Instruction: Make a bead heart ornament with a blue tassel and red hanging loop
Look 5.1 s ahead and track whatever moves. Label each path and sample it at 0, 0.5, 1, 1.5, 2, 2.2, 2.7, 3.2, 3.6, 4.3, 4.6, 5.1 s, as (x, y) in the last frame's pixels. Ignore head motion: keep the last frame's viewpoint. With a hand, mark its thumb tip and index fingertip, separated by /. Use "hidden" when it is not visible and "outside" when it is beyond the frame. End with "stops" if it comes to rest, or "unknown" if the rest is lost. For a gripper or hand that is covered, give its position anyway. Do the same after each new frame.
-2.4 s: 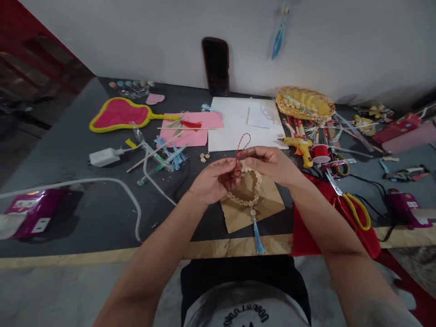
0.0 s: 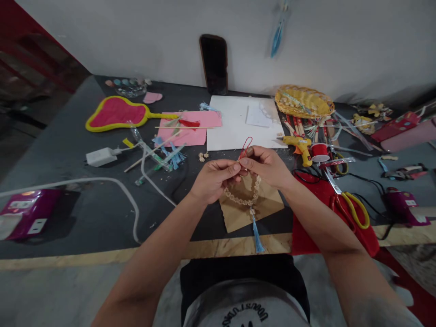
red cord loop: (244, 151) (241, 150) (245, 148) (245, 149) (245, 146) (246, 146) (246, 153) (255, 147) (258, 153) (249, 152) (248, 154) (248, 156)
left hand: (245, 167)/(243, 169) (244, 170)/(240, 175) (245, 166)/(245, 172) (247, 168)/(242, 171) (249, 172)/(244, 167) (249, 169)/(244, 170) (246, 170)/(242, 173) (232, 173)/(232, 165) (234, 174)/(234, 170) (237, 171)/(241, 168) stops
right hand: (239, 162)/(241, 161) (237, 163)/(243, 165) (241, 161)/(244, 163) (239, 161)/(243, 163) (239, 160)/(245, 162) (239, 160)/(244, 162) (241, 167)/(240, 166) (248, 156)/(251, 159) (251, 163)/(253, 165) (246, 162)/(247, 164) (245, 164)/(246, 166) (246, 166)/(245, 167)

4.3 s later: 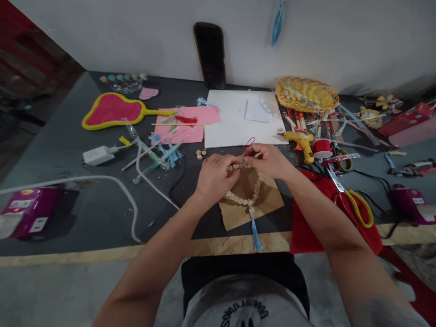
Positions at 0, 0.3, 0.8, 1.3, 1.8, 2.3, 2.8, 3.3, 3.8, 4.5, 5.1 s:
red cord loop: (247, 149) (247, 151) (246, 153) (245, 156) (244, 158) (241, 155) (239, 149) (248, 152) (246, 156) (250, 152) (255, 137)
left hand: (235, 169)/(239, 165) (235, 169)/(240, 164) (235, 170)/(242, 163) (235, 170)/(242, 165) (238, 168)/(241, 166) (235, 170)/(239, 167) (239, 169)/(239, 165) (237, 167)/(240, 164) (238, 169)/(243, 167) (233, 163)/(232, 157) (238, 166)/(238, 161)
right hand: (244, 160)/(245, 161) (244, 162)/(245, 164) (244, 164)/(243, 164) (242, 166)/(244, 165) (257, 133)/(254, 146) (240, 147)/(237, 143) (242, 144)/(239, 134) (250, 145)/(251, 155) (252, 160)/(243, 149) (252, 159)/(251, 158) (262, 126)/(265, 130)

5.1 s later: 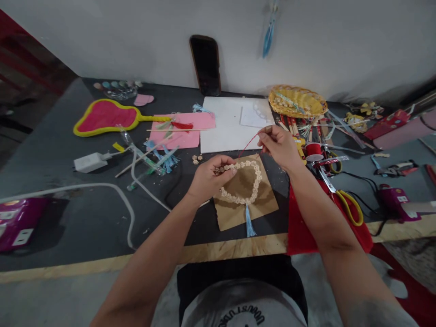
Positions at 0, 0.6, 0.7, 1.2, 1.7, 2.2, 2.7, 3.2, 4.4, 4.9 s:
red cord loop: (250, 143) (250, 162) (248, 163) (241, 160) (236, 166) (244, 162) (238, 151) (248, 156) stops
left hand: (234, 170)/(233, 166) (237, 172)/(237, 162) (237, 166)/(241, 158) (245, 173)/(241, 174) (247, 173)/(240, 175) (243, 173)/(240, 169) (240, 170)/(238, 172) (239, 169)/(241, 172) (244, 172)/(238, 175) (243, 172)/(240, 173)
right hand: (256, 132)/(259, 136) (249, 151)/(253, 153) (247, 150)/(249, 152) (244, 156)/(246, 158) (241, 161)/(237, 162) (247, 152)/(249, 153) (246, 158)/(245, 144) (240, 163)/(240, 164) (236, 170)/(236, 168) (236, 167)/(239, 166)

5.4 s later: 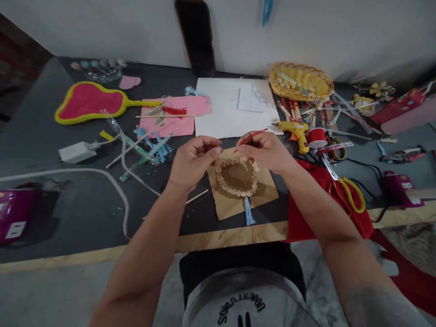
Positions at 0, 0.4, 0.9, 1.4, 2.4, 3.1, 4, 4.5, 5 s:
red cord loop: (248, 139) (250, 137) (248, 138) (242, 144) (238, 138) (240, 166) (238, 161) (244, 172) (239, 168)
left hand: (224, 150)/(222, 147) (224, 160)/(228, 157) (228, 161)/(230, 155) (229, 152)/(228, 155) (231, 136)/(234, 140) (232, 163)/(233, 161) (238, 160)/(238, 155) (234, 160)/(238, 159) (233, 154)/(238, 154)
right hand: (233, 148)/(237, 150) (238, 145)/(241, 148) (238, 149)/(239, 151) (236, 151)/(238, 151) (243, 147)/(241, 144) (247, 177)/(249, 180) (242, 168)/(243, 171) (250, 178)/(255, 176) (251, 177)/(254, 178)

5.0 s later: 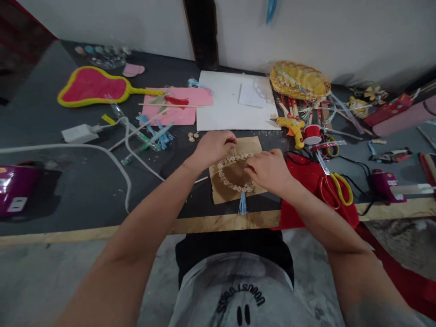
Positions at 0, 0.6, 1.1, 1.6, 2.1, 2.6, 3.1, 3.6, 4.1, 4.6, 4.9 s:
red cord loop: (237, 159) (236, 143) (237, 140) (239, 139) (236, 139) (235, 143) (234, 141) (237, 139) (238, 141) stops
left hand: (231, 145)/(236, 146) (235, 147)/(238, 139) (236, 146)/(235, 129) (236, 144)/(234, 131) (236, 144)/(236, 142) (230, 140)/(231, 140) (231, 134)/(230, 135) (238, 142)/(232, 139) (238, 144)/(233, 138) (238, 142)/(234, 137) (237, 138)/(232, 137)
right hand: (247, 167)/(250, 169) (243, 141)/(237, 140) (241, 127)/(238, 126) (237, 128)/(242, 132) (234, 132)/(235, 126) (237, 130)/(242, 132) (236, 145)/(238, 141) (234, 137)/(237, 134) (237, 135)/(238, 134) (235, 133)/(243, 135) (236, 135)/(241, 136)

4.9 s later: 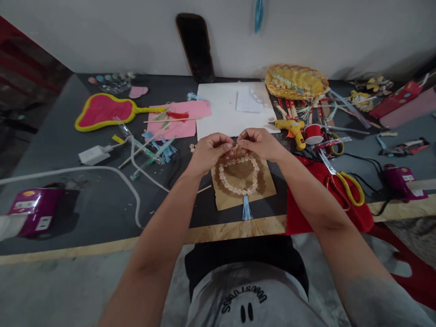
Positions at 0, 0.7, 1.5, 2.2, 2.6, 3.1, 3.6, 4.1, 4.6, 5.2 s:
left hand: (235, 146)/(231, 145) (237, 147)/(232, 144) (240, 146)/(234, 146) (240, 147)/(235, 147) (231, 145)/(232, 141) (229, 148)/(233, 139) (240, 150)/(238, 148) (235, 145)/(235, 145) (235, 144)/(236, 144) (235, 135)/(230, 137)
right hand: (234, 142)/(239, 143) (233, 140)/(238, 142) (233, 141)/(237, 143) (231, 142)/(235, 143) (235, 140)/(238, 142) (236, 140)/(239, 142) (234, 139)/(239, 140) (240, 138)/(243, 140) (244, 145)/(243, 142) (242, 141)/(240, 139)

